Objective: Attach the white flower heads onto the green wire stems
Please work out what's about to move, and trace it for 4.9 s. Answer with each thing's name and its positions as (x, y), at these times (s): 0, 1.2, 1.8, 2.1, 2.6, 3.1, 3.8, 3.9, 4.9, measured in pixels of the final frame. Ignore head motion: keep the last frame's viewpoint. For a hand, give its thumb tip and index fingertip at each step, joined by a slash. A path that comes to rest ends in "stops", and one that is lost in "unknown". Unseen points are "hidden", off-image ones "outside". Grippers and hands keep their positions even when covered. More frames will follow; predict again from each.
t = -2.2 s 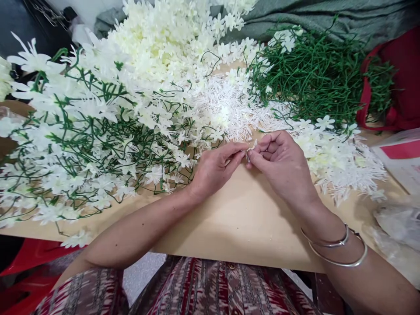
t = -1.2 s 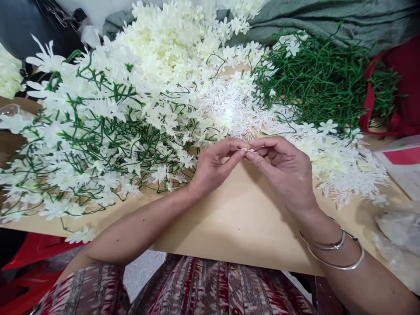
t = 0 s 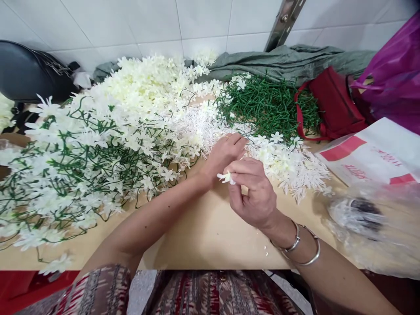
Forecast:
white flower head: (227, 178) (221, 166) (224, 167) (221, 173) (220, 178) (217, 177) (219, 179) (219, 178) (226, 178)
green wire stem: hidden (206, 187) (197, 192) (202, 185) (198, 191) (199, 191) (202, 194) (202, 193) (213, 183)
left hand: (245, 151)/(248, 149) (210, 181)/(210, 175) (207, 171)/(213, 168) (213, 174)/(216, 172) (216, 177)/(217, 180) (216, 177)/(217, 182) (216, 178)/(217, 182) (216, 178)/(217, 183) (218, 189)/(219, 183)
right hand: (230, 180)/(222, 184) (220, 166)/(222, 164) (222, 168)/(223, 165) (218, 172)/(220, 171) (215, 178)/(221, 177) (210, 178)/(219, 177) (213, 177)/(222, 178) (212, 178)/(221, 179) (231, 155)/(230, 159)

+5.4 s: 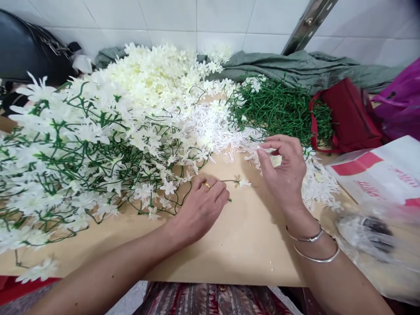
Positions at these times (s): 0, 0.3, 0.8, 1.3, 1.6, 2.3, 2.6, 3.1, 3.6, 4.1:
white flower head: hidden hidden hidden (268, 132) (238, 140) (238, 153) (242, 152) (253, 153) (253, 153) (255, 157)
small white stamen piece: hidden (283, 136) (304, 130) (304, 131) (275, 141) (245, 155) (249, 154) (256, 152) hidden hidden
left hand: (223, 195)/(223, 198) (222, 199)/(222, 202) (273, 163)/(273, 163) (262, 132)/(265, 135) (242, 143)/(245, 141) (239, 149)/(237, 148) (242, 149)/(243, 148) (251, 155)/(253, 152) (258, 160)/(253, 153) (249, 162)/(250, 155)
right hand: (262, 148)/(260, 149) (284, 139)/(284, 139) (304, 134)/(301, 132) (303, 135)/(302, 134) (277, 145)/(275, 144) (247, 158)/(246, 156) (247, 158)/(253, 155) (248, 158)/(258, 151) (253, 153)/(255, 152) (257, 153)/(262, 156)

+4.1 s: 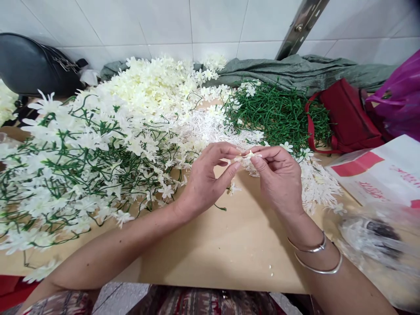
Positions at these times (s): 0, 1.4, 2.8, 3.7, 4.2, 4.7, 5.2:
white flower head: (233, 188) (226, 205) (225, 206) (226, 213) (226, 205) hidden hidden
green wire stem: (218, 207) (208, 200) (208, 202) (209, 206) (208, 202) hidden hidden
white flower head: (248, 159) (228, 183) (220, 183) (222, 185) (224, 177) hidden hidden
left hand: (241, 165)/(243, 158) (218, 180)/(217, 184) (222, 182)/(217, 187) (221, 186)/(219, 190) (219, 178)/(220, 182) (196, 184)/(211, 176) (206, 177)/(209, 174)
right hand: (250, 156)/(255, 158) (223, 182)/(228, 182) (215, 184)/(223, 185) (217, 187)/(224, 186) (223, 176)/(224, 172) (262, 154)/(261, 142) (238, 164)/(233, 158)

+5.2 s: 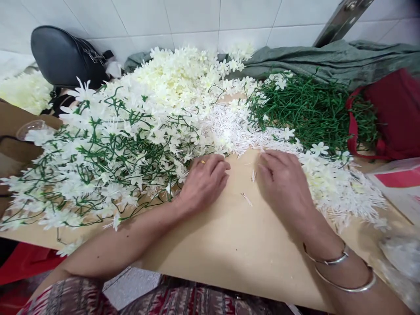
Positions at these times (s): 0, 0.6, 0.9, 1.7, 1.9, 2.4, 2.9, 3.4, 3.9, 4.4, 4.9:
green sprig with white flowers: hidden (245, 183) (245, 183) (245, 183) (245, 183) (245, 183) (237, 185) (287, 145) hidden hidden hidden
left hand: (226, 174)/(229, 171) (239, 195)/(257, 196) (228, 172)/(236, 161) (248, 198)/(237, 182) (244, 207)/(225, 188) (225, 186)/(222, 188) (218, 190)/(217, 197) (236, 210)/(226, 199) (246, 211)/(244, 208) (235, 182)/(242, 176) (240, 178)/(244, 173)
right hand: (261, 163)/(255, 156) (281, 156)/(271, 157) (278, 157)/(274, 154) (282, 156)/(269, 157) (283, 158)/(271, 157) (276, 156)/(274, 157) (253, 179)/(238, 178) (283, 156)/(280, 155) (193, 128)/(184, 116) (290, 155)/(294, 149) (291, 161)/(289, 160)

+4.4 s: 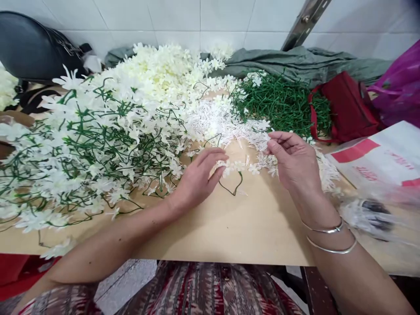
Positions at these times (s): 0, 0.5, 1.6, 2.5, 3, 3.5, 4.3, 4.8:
green wire stem: (232, 191) (232, 191) (232, 191) (232, 191) (232, 191) (213, 204) (231, 188) (234, 190)
white flower head: hidden hidden (241, 156) (254, 160) (256, 158) (257, 155) (251, 163) (258, 159)
left hand: (222, 167)/(227, 161) (226, 166)/(229, 162) (245, 150)/(234, 155) (243, 152)/(241, 151) (227, 166)/(226, 169) (213, 173)/(212, 178) (242, 165)/(239, 165) (244, 166)/(241, 167)
right hand: (266, 141)/(268, 136) (266, 146)/(265, 145) (249, 159)/(249, 161) (254, 156)/(259, 154) unknown

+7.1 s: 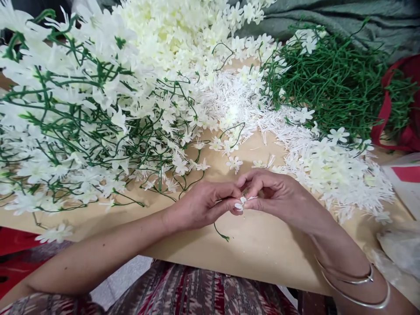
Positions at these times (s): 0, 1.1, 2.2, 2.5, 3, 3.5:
green wire stem: (218, 231) (225, 220) (216, 213) stops
white flower head: (241, 204) (265, 180) (261, 166) (261, 144) (278, 145) (285, 159)
left hand: (244, 205)/(240, 212) (257, 183)/(265, 180) (260, 166)/(255, 167) (269, 143)/(252, 145) (279, 147)/(270, 150) (289, 160)/(287, 161)
right hand: (239, 204)/(248, 205) (261, 184)/(270, 182) (264, 177)/(267, 182) (295, 139)/(295, 146) (292, 159)/(298, 162) (293, 167)/(290, 171)

